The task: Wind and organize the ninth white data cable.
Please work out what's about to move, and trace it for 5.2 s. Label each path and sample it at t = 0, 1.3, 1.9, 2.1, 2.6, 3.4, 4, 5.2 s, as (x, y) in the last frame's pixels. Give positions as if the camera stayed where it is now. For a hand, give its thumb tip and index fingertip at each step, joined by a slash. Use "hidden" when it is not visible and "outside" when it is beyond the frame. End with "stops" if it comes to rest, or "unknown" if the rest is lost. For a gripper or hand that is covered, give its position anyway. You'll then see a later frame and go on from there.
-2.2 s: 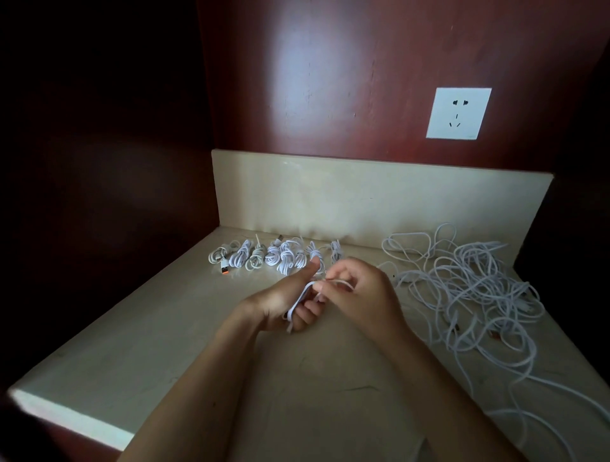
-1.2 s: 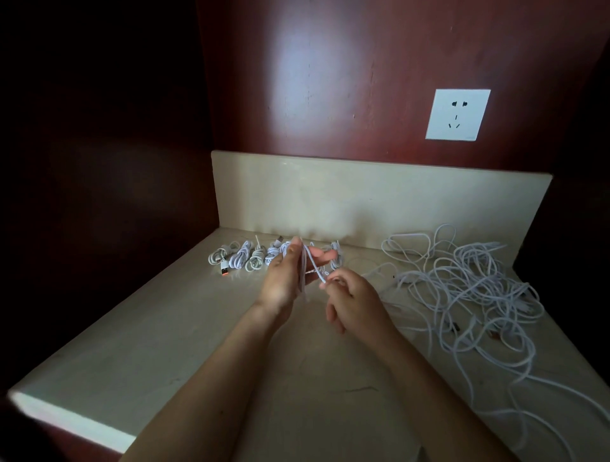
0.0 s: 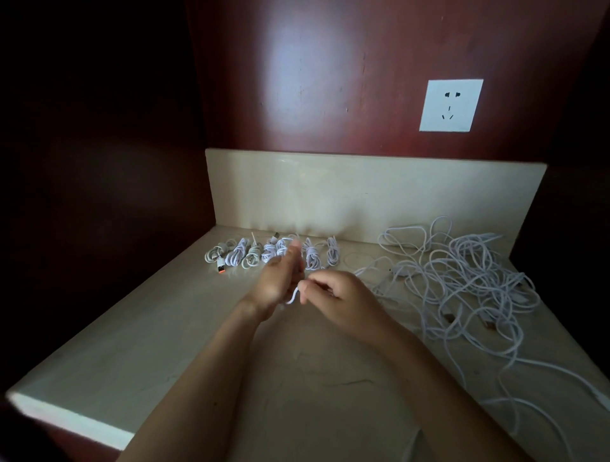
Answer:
white data cable: (295, 293) (285, 267) (305, 285) (318, 294) (286, 261) (286, 288) (286, 279) (304, 293)
left hand: (297, 237)/(297, 273) (269, 233)/(292, 241) (315, 243)/(319, 289) (339, 256)/(326, 298) (274, 230)/(300, 236) (259, 234)/(273, 252) (304, 239)/(309, 247) (340, 282)/(325, 294)
right hand: (303, 283)/(304, 300) (313, 288)/(316, 288) (327, 265)/(324, 280) (329, 256)/(335, 276) (319, 280)/(320, 291) (307, 287)/(318, 299) (333, 270)/(330, 282) (340, 269)/(333, 273)

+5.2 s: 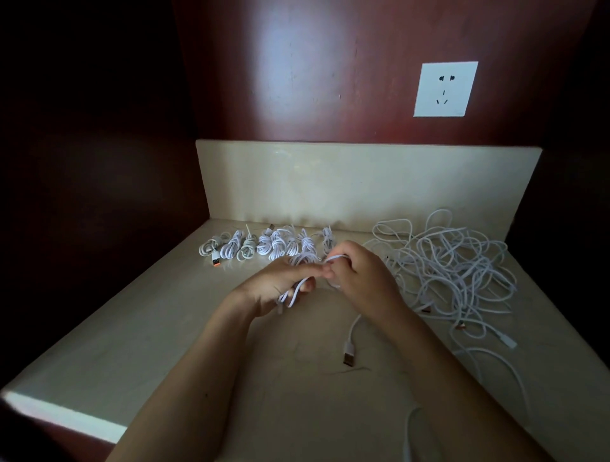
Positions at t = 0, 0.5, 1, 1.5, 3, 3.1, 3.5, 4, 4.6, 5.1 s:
white data cable: (300, 284) (316, 276) (330, 270) (326, 260) (301, 247) (300, 248) (316, 271) (306, 250) (319, 278) (306, 249)
left hand: (336, 271)/(321, 284) (328, 294)/(332, 289) (331, 295)/(345, 282) (333, 261)/(317, 259) (290, 222)/(280, 249) (287, 225)/(278, 251) (312, 245)/(296, 266) (285, 220)/(289, 250) (315, 242)/(302, 265) (276, 221)/(290, 241)
right hand: (336, 259)/(329, 263) (325, 257)/(325, 258) (313, 262)/(315, 261) (324, 245)/(323, 252) (305, 261)/(299, 282) (294, 272)/(289, 292) (319, 246)/(324, 260) (304, 262)/(301, 282) (316, 249)/(323, 261) (299, 266)/(296, 277)

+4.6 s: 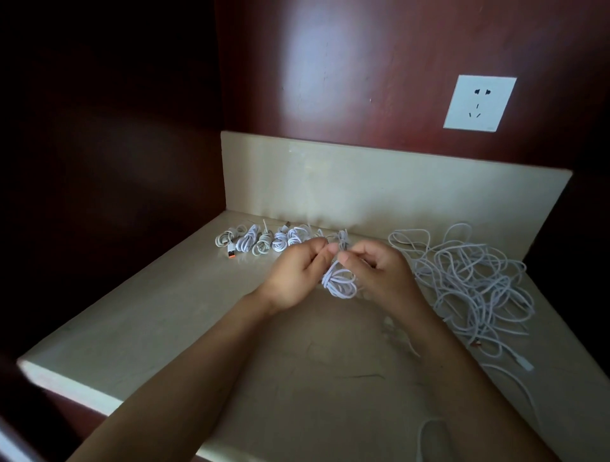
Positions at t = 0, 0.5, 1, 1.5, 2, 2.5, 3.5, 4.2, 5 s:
white data cable: (337, 280) (327, 250) (346, 242) (333, 258) (324, 271) (325, 261) (337, 265) (343, 269) (336, 269)
left hand: (337, 244)/(321, 266) (300, 220)/(311, 241) (332, 236)/(340, 259) (342, 251)/(342, 254) (331, 259)/(329, 258) (331, 254)/(331, 248) (333, 273)/(342, 260) (335, 271)/(344, 264) (335, 284)/(343, 261)
right hand: (337, 251)/(342, 264) (317, 266)/(315, 277) (333, 250)/(324, 255) (340, 254)/(341, 275) (332, 268)/(328, 276) (334, 257)/(333, 249) (342, 278)/(343, 270) (339, 276)/(339, 267) (337, 275)/(338, 271)

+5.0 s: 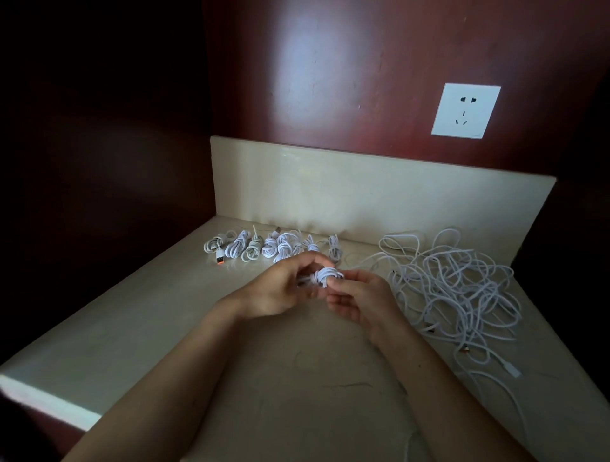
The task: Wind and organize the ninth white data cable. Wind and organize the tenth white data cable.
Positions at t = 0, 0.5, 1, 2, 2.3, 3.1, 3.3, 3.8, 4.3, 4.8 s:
white data cable: (325, 276) (319, 272) (239, 270) (169, 277) stops
white data cable: hidden hidden hidden outside outside (440, 359) (413, 306) (362, 287) (350, 262) (350, 270)
left hand: (324, 291)/(332, 268) (323, 267)/(326, 270) (233, 275)/(246, 263) (286, 271)/(291, 268) (373, 318)/(381, 319) (400, 335)/(390, 335) (372, 287)/(370, 296) (322, 247)/(322, 259) (329, 263)/(329, 267) (323, 239)/(347, 242)
right hand: (326, 281)/(328, 278) (329, 269)/(334, 273) (254, 269)/(253, 257) (309, 286)/(304, 267) (391, 324)/(372, 297) (412, 296)/(406, 294) (403, 281)/(401, 292) (361, 292)/(361, 301) (362, 274)/(359, 286) (355, 276)/(352, 285)

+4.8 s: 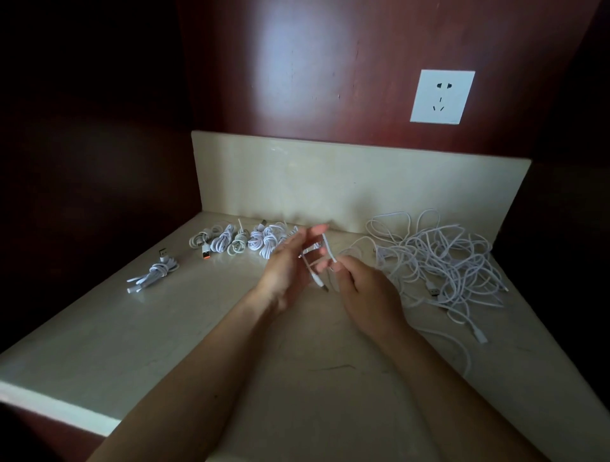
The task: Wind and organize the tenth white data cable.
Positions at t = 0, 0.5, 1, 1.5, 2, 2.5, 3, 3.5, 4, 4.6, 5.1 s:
white data cable: (322, 254) (298, 276) (297, 290) (315, 278) (304, 305) (303, 261) (281, 295) (310, 288) (319, 264) (283, 274) (290, 289)
left hand: (305, 228)/(328, 230) (282, 230)/(292, 226) (283, 240)/(286, 239) (332, 260)/(330, 280) (334, 252)/(327, 280) (287, 229)/(310, 240) (263, 221)/(269, 249) (330, 250)/(333, 291) (317, 235)/(327, 264) (263, 224)/(280, 238) (289, 221)/(284, 254)
right hand: (337, 262)/(335, 272) (315, 288)/(326, 300) (322, 285)/(319, 294) (334, 258)/(342, 268) (346, 258)/(341, 263) (322, 275)/(320, 274) (298, 296)/(299, 301) (329, 265)/(338, 265) (344, 260)/(341, 262) (308, 285)/(308, 290) (308, 290)/(308, 296)

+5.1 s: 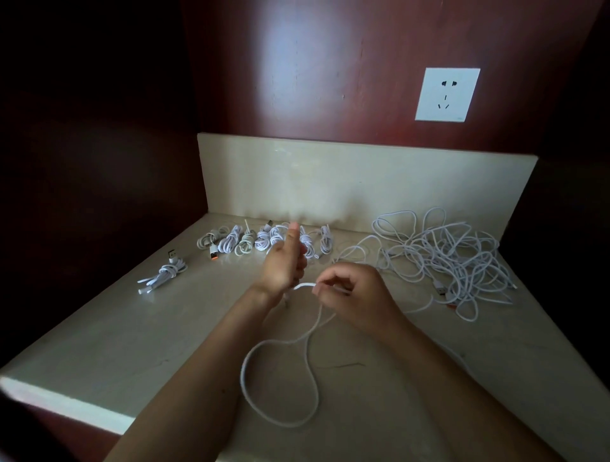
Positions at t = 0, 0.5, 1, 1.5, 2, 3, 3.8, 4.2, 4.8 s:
white data cable: (303, 288) (317, 278) (317, 291) (309, 255) (291, 268) (309, 280) (305, 254) (293, 245) (310, 274)
left hand: (296, 221)/(292, 253) (321, 235)/(334, 278) (354, 260)/(335, 284) (299, 219)/(327, 234) (271, 216)/(286, 233) (329, 236)/(329, 282) (299, 219)/(326, 234) (274, 212)/(302, 218) (308, 224)/(312, 259)
right hand: (317, 289)/(317, 294) (351, 246)/(340, 253) (348, 252)/(343, 257) (336, 261)/(338, 271) (316, 283)/(309, 297) (330, 258)/(338, 265) (346, 254)/(343, 261) (330, 270)/(320, 264) (332, 261)/(335, 278)

